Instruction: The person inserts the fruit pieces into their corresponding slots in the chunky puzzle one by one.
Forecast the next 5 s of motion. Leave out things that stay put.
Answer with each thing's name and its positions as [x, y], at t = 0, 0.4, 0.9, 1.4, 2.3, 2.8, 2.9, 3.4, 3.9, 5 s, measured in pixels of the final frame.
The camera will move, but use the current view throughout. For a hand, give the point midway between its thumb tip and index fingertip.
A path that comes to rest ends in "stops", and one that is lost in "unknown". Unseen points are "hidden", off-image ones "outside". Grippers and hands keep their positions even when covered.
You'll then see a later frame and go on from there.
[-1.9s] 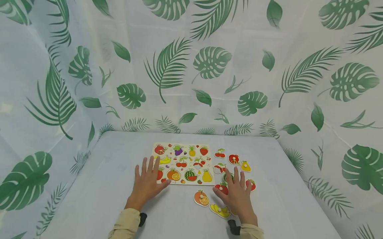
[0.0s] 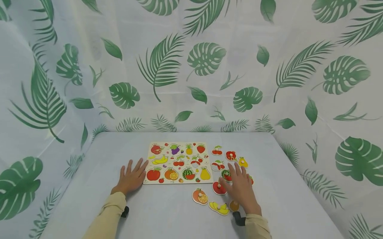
red pomegranate puzzle piece: [231, 155] [231, 155] [231, 155] [230, 155] [223, 150] [197, 146] [192, 146] [172, 149] [158, 149] [153, 146]
right hand: [231, 172] [233, 157] [236, 153] [236, 156] [230, 150] [205, 146] [200, 146] [179, 149] [165, 149] [160, 146]

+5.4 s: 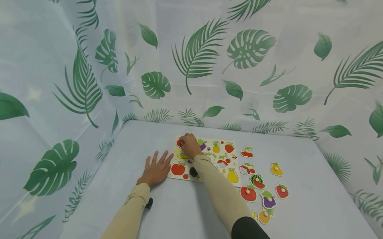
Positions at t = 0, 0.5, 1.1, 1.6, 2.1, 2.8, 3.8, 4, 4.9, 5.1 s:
right hand: [187, 142] [187, 142] [202, 136] [233, 142] [256, 157] [275, 180] [275, 202] [275, 202] [275, 199] [274, 195]

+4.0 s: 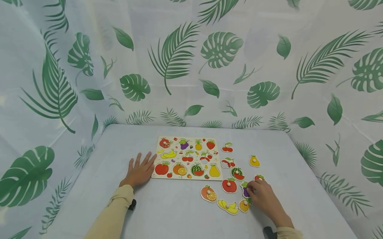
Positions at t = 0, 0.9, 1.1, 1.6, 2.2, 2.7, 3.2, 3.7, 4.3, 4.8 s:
purple grape puzzle piece: [247, 190] [247, 188] [245, 184] [237, 173] [220, 159] [204, 153] [192, 147] [184, 146] stops
right hand: [252, 191] [253, 188] [251, 184] [244, 172] [226, 159] [210, 153] [197, 146] [191, 145] [189, 143] [188, 143]

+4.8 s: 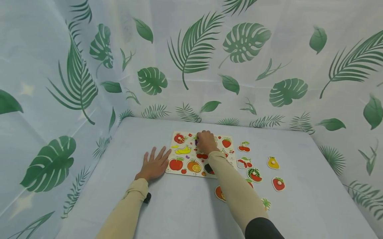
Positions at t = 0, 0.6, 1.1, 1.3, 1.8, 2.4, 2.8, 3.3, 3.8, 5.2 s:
yellow pineapple puzzle piece: [266, 205] [266, 205] [266, 205] [266, 205] [266, 205] [266, 205] [266, 205] [264, 210] [265, 210] [228, 168]
right hand: [203, 141] [204, 138] [221, 138] [229, 141] [254, 153] [267, 174] [267, 194] [262, 204] [264, 207] [233, 165]

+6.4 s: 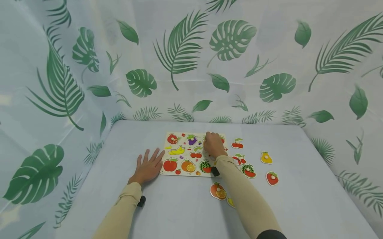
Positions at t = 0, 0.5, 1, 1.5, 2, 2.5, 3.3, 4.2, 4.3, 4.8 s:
right hand: [212, 140] [212, 140] [212, 140] [212, 142] [216, 142] [232, 146] [266, 158] [279, 176] stops

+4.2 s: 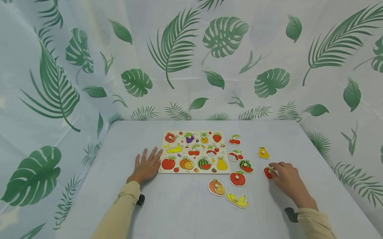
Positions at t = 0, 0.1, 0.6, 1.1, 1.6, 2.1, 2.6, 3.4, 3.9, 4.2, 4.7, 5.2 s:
red strawberry puzzle piece: [269, 173] [269, 173] [268, 172] [267, 171] [260, 165] [246, 155] [231, 144] [216, 138] stops
right hand: [276, 171] [276, 172] [275, 172] [274, 171] [266, 165] [252, 154] [237, 143] [224, 137] stops

